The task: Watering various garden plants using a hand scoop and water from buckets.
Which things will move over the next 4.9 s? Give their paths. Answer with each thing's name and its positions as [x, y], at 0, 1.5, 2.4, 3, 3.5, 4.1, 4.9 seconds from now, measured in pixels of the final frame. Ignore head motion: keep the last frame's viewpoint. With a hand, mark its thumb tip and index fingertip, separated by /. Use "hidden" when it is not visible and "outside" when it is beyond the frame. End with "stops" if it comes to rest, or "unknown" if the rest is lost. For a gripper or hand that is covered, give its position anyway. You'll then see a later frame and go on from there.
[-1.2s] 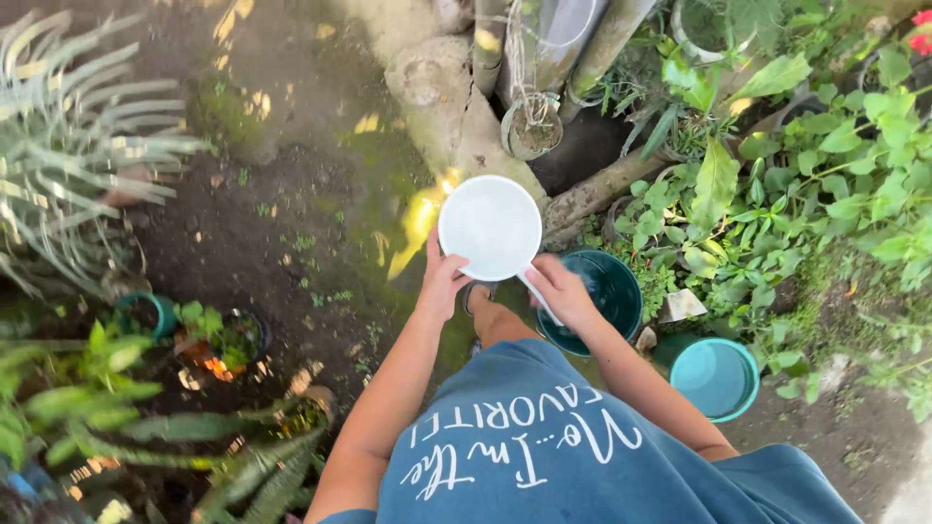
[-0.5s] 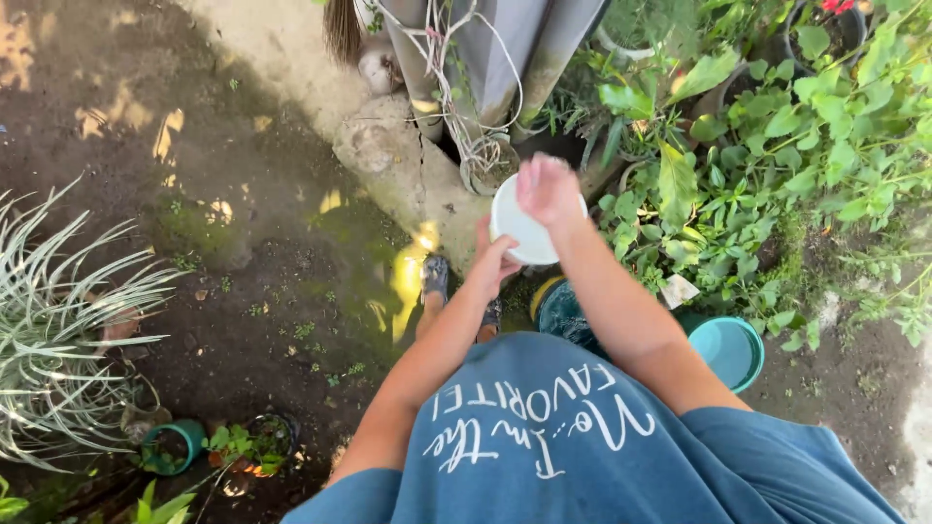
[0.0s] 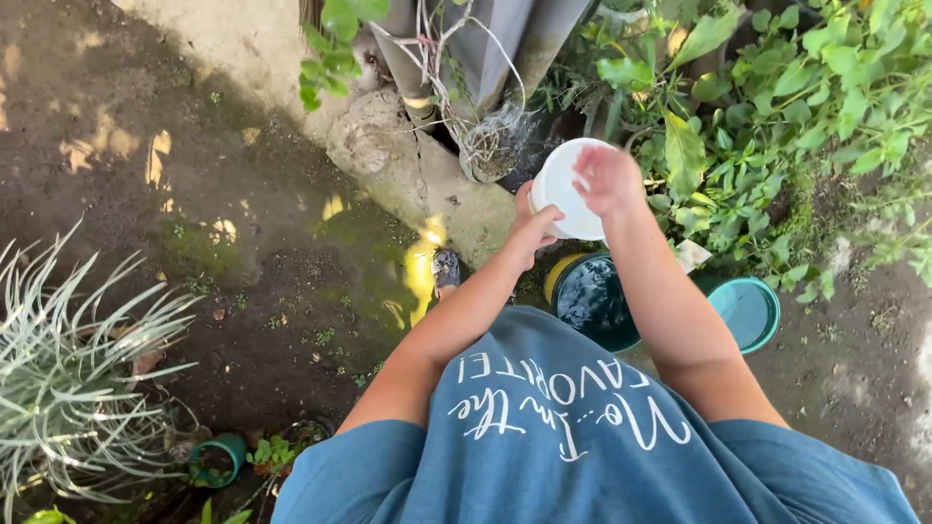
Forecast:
white plastic water scoop with handle: [574, 191] [587, 197] [579, 198] [560, 187] [531, 164] [449, 77] [527, 207]
left hand: [559, 215]/[534, 184] [571, 213]/[548, 181] [564, 217]/[544, 185] [546, 203]/[524, 176] [505, 187]/[479, 167] [421, 197]/[406, 189] [446, 229]/[442, 220]
right hand: [594, 151]/[587, 149] [625, 108]/[610, 117] [611, 135]/[605, 144] [588, 104]/[570, 99] [577, 229]/[593, 180] [499, 108]/[509, 88] [553, 226]/[562, 216]

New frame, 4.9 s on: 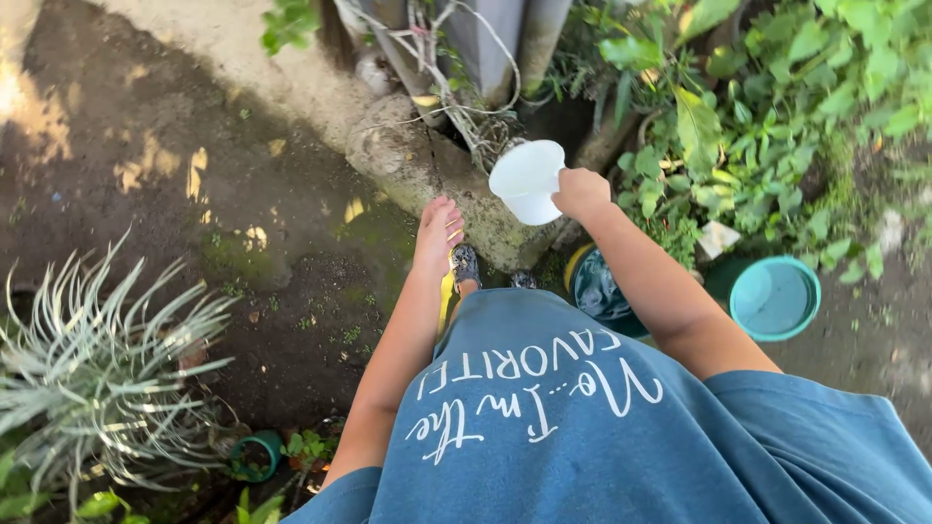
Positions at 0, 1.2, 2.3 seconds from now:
white plastic water scoop with handle: [529, 182] [714, 235] [820, 226]
left hand: [449, 205]/[447, 200] [531, 211]/[533, 204] [615, 216]/[612, 209]
right hand: [556, 199]/[565, 189] [674, 271]/[698, 264] [761, 273]/[792, 255]

